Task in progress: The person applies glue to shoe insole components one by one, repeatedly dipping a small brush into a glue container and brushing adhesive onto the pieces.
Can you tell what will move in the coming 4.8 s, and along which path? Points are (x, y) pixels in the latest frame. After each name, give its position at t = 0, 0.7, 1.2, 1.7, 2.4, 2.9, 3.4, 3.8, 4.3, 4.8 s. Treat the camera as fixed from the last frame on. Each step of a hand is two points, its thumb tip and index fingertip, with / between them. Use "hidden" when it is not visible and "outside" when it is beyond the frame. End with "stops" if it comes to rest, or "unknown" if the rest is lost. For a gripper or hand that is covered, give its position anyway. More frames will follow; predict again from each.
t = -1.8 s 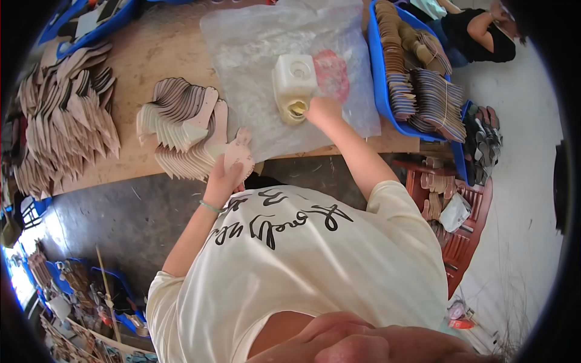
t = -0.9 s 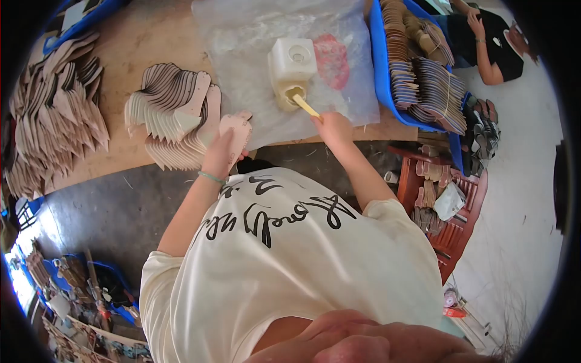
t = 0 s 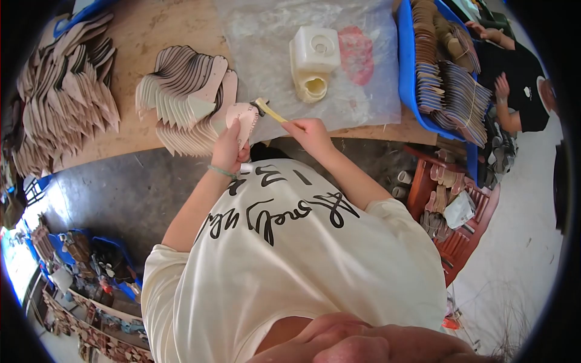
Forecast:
small yellow glue brush: (272, 113) (274, 101) (271, 119) (319, 94) (330, 100) (284, 133) (289, 112) (287, 114) (287, 97) (274, 99)
pink insole piece: (241, 121) (253, 124) (257, 129) (253, 124) (258, 109) (261, 115) stops
left hand: (235, 120)/(243, 129) (248, 130)/(252, 134) (254, 138)/(248, 139) (250, 140)/(238, 131) (242, 133)/(242, 137) (250, 131)/(255, 134) (251, 131)/(255, 135) stops
right hand: (285, 126)/(290, 130) (280, 106)/(289, 114) (288, 127)/(302, 131) (330, 102)/(343, 108) (338, 112)/(347, 117) (301, 139)/(302, 141) (297, 124)/(308, 129) (298, 123)/(309, 129) (292, 107)/(301, 112) (282, 108)/(293, 111)

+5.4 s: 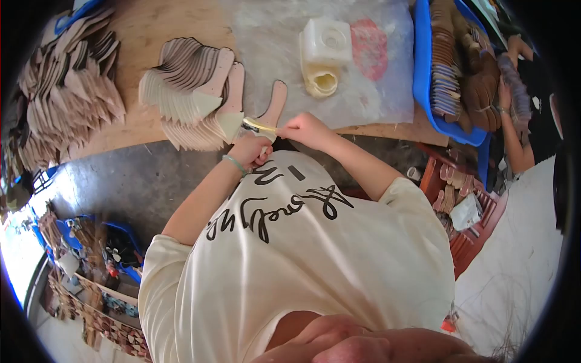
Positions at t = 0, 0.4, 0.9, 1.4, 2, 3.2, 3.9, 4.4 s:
small yellow glue brush: (262, 126) (377, 74) (365, 80) (353, 77) (358, 117) (341, 97) (346, 97) (335, 93)
pink insole piece: (271, 113) (145, 113) (43, 108) hidden hidden hidden hidden hidden
pink insole piece: hidden hidden hidden hidden (155, 73) (153, 78) (122, 76) (212, 107)
left hand: (272, 142)/(269, 146) (134, 167)/(132, 184) (49, 113)/(44, 119) (154, 83)/(149, 93) (148, 87)/(153, 90) (147, 73)/(159, 76) (128, 81)/(123, 83) (189, 123)/(194, 114)
right hand: (282, 132)/(291, 136) (388, 96)/(378, 103) (373, 105)/(364, 114) (360, 105)/(350, 109) (363, 140)/(354, 142) (349, 117)/(344, 122) (355, 117)/(351, 121) (343, 105)/(354, 117)

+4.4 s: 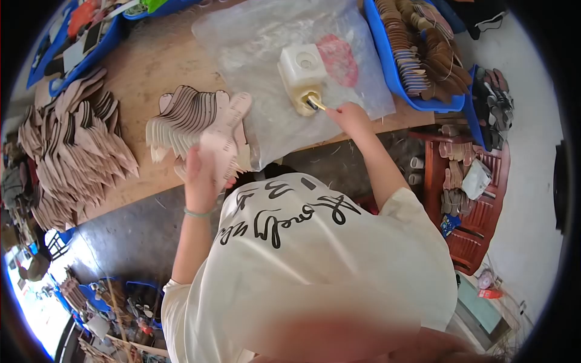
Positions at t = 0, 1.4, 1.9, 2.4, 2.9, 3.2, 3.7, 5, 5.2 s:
small yellow glue brush: (320, 105) (292, 141) (294, 133) (279, 131) (282, 136) (322, 100) (323, 107) (296, 142) (301, 139)
pink insole piece: (225, 136) (265, 147) (263, 145) (267, 148) (271, 150) (275, 149) (268, 142) (269, 138) (276, 140)
left hand: (208, 153)/(211, 146) (258, 150)/(261, 152) (257, 151)/(259, 152) (263, 154)/(260, 157) (270, 160)/(257, 169) (281, 170)/(254, 161) (272, 159)/(250, 147) (249, 147)/(250, 146) (257, 152)/(257, 151)
right hand: (330, 113)/(342, 121) (301, 148)/(303, 149) (301, 140)/(308, 146) (289, 137)/(302, 141) (296, 143)/(305, 145) (331, 106)/(340, 109) (332, 115)/(342, 116) (302, 151)/(310, 156) (308, 148)/(316, 153)

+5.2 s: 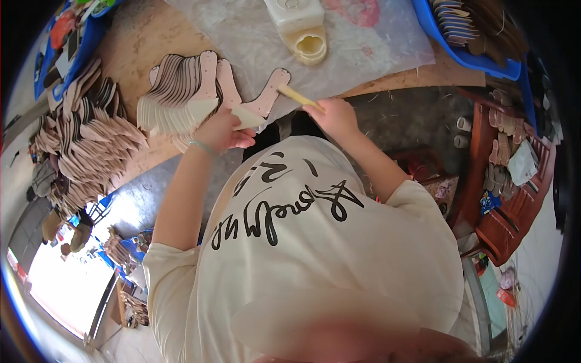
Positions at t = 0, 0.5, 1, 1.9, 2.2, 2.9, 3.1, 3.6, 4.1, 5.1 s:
small yellow glue brush: (299, 97) (302, 96) (295, 96) (283, 86) (262, 111) (320, 38) (332, 28) (263, 49) (234, 54) (336, 33)
pink insole piece: (261, 103) (263, 105) (265, 104) (263, 103) (266, 101) (170, 128) (77, 166) (73, 159) hidden hidden
pink insole piece: hidden hidden hidden hidden hidden hidden hidden hidden (216, 99) (211, 88)
left hand: (238, 121)/(244, 116) (240, 126)/(249, 121) (242, 126)/(242, 117) (243, 127)/(246, 119) (249, 128)/(250, 126) (153, 170)/(157, 151) (86, 192)/(81, 183) (87, 160)/(79, 160) (243, 124)/(241, 114) (239, 111)/(225, 92)
right hand: (306, 109)/(321, 114) (308, 109)/(321, 114) (304, 105)/(318, 111) (292, 97)/(305, 100) (273, 121)/(285, 124) (339, 64)/(336, 68) (347, 55)/(343, 63) (279, 87)/(287, 96) (249, 90)/(253, 88) (355, 59)/(349, 65)

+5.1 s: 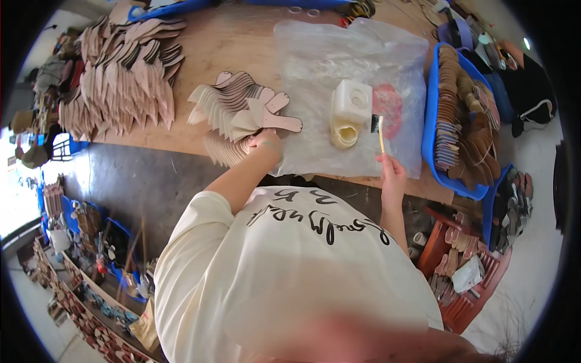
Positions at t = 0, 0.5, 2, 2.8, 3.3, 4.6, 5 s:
small yellow glue brush: (381, 137) (386, 138) (352, 157) (351, 136) (352, 141) (299, 156) (312, 152)
pink insole piece: (271, 122) (273, 108) (252, 135) (280, 159) (280, 159) (278, 144) (279, 143)
left hand: (272, 151)/(268, 131) (259, 127)/(252, 112) (246, 149)/(239, 139) (278, 171)/(271, 165) (278, 160)/(283, 162) (272, 150)/(275, 154) (269, 153)/(271, 160)
right hand: (384, 156)/(377, 158) (389, 158)/(381, 160) (359, 172)/(359, 180) (354, 140)/(365, 143) (356, 149)/(367, 155) (303, 168)/(304, 173) (313, 160)/(315, 172)

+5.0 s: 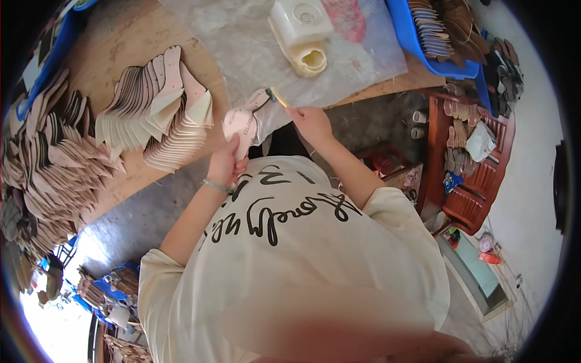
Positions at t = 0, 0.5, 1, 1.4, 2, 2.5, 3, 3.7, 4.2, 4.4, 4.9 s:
small yellow glue brush: (282, 101) (264, 104) (275, 108) (319, 62) (337, 75) (291, 109) (278, 118) (283, 98) (264, 89) (263, 111) (255, 123)
pink insole piece: (242, 123) (248, 127) (251, 130) (249, 124) (237, 108) (252, 116) (252, 116) (254, 117) stops
left hand: (237, 135)/(243, 140) (241, 140)/(237, 140) (246, 145)/(235, 153) (244, 151)/(225, 127) (234, 135)/(214, 117) (239, 133)/(243, 142) (237, 138)/(243, 149) (239, 137)/(245, 150) (241, 141)/(243, 153) (242, 145)/(245, 155) (263, 159)/(265, 167)
right hand: (290, 110)/(298, 120) (276, 112)/(293, 118) (288, 118)/(306, 122) (330, 68)/(344, 72) (344, 84)/(354, 88) (313, 117)/(311, 117) (292, 124)/(302, 127) (295, 106)/(304, 111) (277, 97)/(287, 99) (278, 119)/(289, 122) (270, 129)/(279, 130)

